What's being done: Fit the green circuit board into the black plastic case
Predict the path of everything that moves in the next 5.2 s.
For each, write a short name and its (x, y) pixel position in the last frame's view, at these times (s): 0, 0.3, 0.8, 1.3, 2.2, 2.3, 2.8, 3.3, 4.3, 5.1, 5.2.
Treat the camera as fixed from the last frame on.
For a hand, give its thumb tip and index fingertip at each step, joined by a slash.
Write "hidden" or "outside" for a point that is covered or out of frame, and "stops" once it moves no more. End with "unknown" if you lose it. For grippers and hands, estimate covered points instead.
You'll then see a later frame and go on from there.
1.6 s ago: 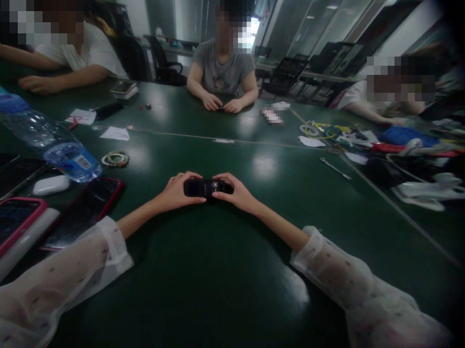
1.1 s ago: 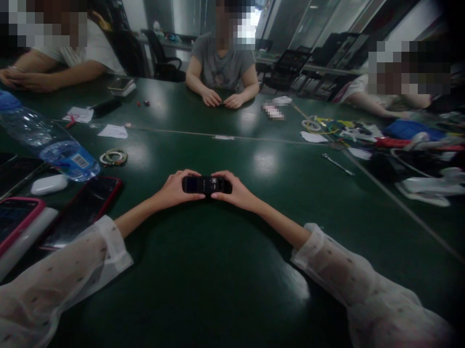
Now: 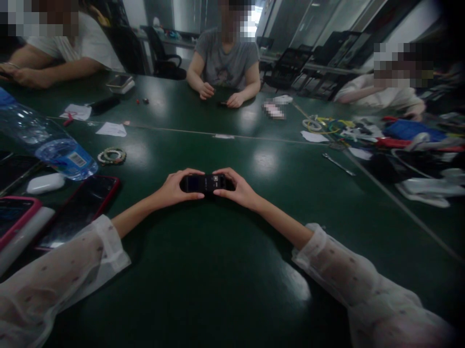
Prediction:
black plastic case cover: (207, 184) (208, 183) (208, 181) (228, 160) (221, 169) (221, 169) (222, 169) (232, 159) (211, 172) (205, 179) (205, 179)
left hand: (203, 197)/(203, 175) (203, 196)/(203, 175) (201, 195)/(200, 174) (200, 191)/(198, 177) (198, 191)/(195, 175) (198, 191)/(195, 175) (198, 191)/(195, 175) (198, 190)/(195, 175) (198, 191)/(195, 172) (200, 192)/(195, 167) (196, 182)/(195, 167)
right hand: (216, 193)/(215, 175) (215, 193)/(214, 174) (216, 191)/(215, 171) (233, 169)/(237, 160) (226, 177)/(230, 163) (226, 176)/(231, 163) (226, 179)/(231, 164) (234, 169)/(244, 157) (219, 184)/(224, 162) (213, 191)/(211, 170) (213, 192)/(211, 172)

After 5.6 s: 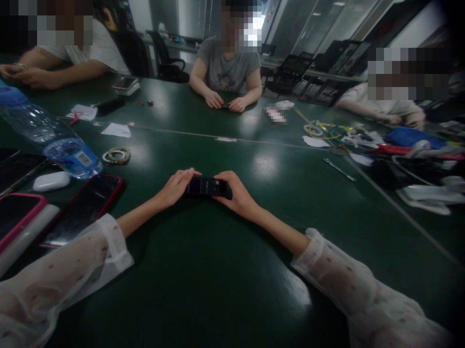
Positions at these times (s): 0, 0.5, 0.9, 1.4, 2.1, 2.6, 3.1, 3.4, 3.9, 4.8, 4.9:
black plastic case cover: (209, 187) (208, 187) (209, 188) (208, 188) (208, 183) (208, 182) (227, 165) (228, 169) (227, 170) (216, 175) (215, 175)
left hand: (191, 171)/(200, 175) (193, 172)/(202, 177) (194, 172)/(201, 178) (193, 171)/(201, 179) (195, 175)/(199, 175) (203, 196)/(200, 171) stops
right hand: (216, 197)/(215, 179) (216, 197)/(214, 180) (216, 196)/(215, 179) (216, 197)/(216, 178) (215, 196)/(216, 175) (215, 195)/(216, 175) (229, 177)/(239, 162) (230, 178)/(239, 165) (228, 181)/(236, 164) (222, 188)/(226, 166) (222, 189)/(225, 167)

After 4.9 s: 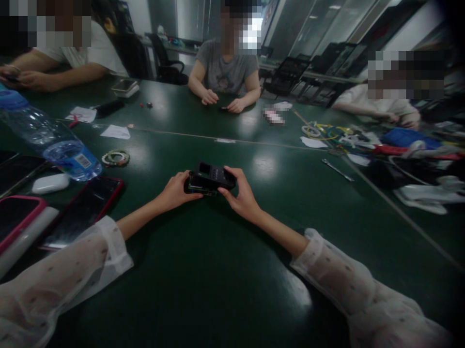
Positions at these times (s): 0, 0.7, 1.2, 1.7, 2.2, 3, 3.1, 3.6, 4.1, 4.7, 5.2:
black plastic case cover: (214, 176) (208, 184) (208, 186) (209, 189) (210, 190) (210, 191) (210, 191) (210, 192) (210, 191) (209, 183) (209, 182)
right hand: (221, 190)/(224, 168) (215, 197)/(214, 176) (216, 199)/(214, 179) (216, 197)/(214, 179) (217, 195)/(214, 180) (217, 197)/(214, 182) (217, 197)/(214, 182) (217, 197)/(214, 182) (215, 203)/(214, 181) (218, 195)/(217, 174) (216, 194)/(217, 176)

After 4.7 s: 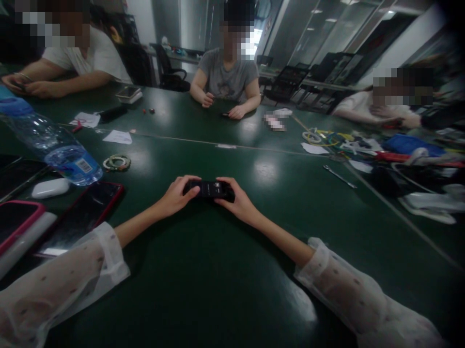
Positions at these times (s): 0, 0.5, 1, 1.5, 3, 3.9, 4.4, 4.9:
black plastic case cover: (209, 189) (209, 188) (228, 174) (231, 171) (209, 189) (209, 195) stops
left hand: (199, 188)/(200, 180) (201, 202)/(200, 177) (200, 200)/(200, 180) (201, 200)/(200, 184) (202, 204)/(196, 171) (205, 207)/(203, 178) stops
right hand: (218, 201)/(217, 180) (217, 200)/(218, 182) (231, 183)/(237, 169) (235, 180)/(241, 169) (216, 202)/(216, 183) (216, 205)/(216, 186) stops

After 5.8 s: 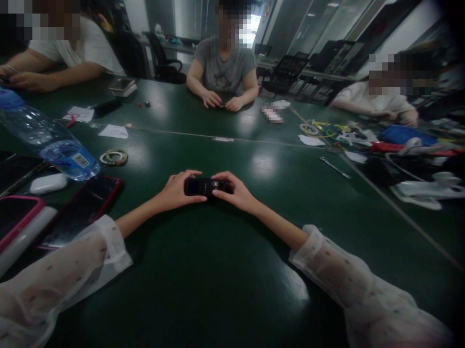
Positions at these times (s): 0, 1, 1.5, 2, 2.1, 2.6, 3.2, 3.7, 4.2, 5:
black plastic case cover: (208, 188) (213, 173) (222, 167) (212, 173) (211, 175) (206, 182) (206, 183) (205, 185) stops
right hand: (215, 193)/(213, 179) (221, 182)/(223, 169) (228, 175)/(231, 164) (220, 185)/(221, 167) (219, 187)/(220, 167) (215, 194)/(215, 173) (215, 195)/(214, 175) (217, 190)/(214, 173) (215, 195)/(212, 177) (214, 193)/(213, 177)

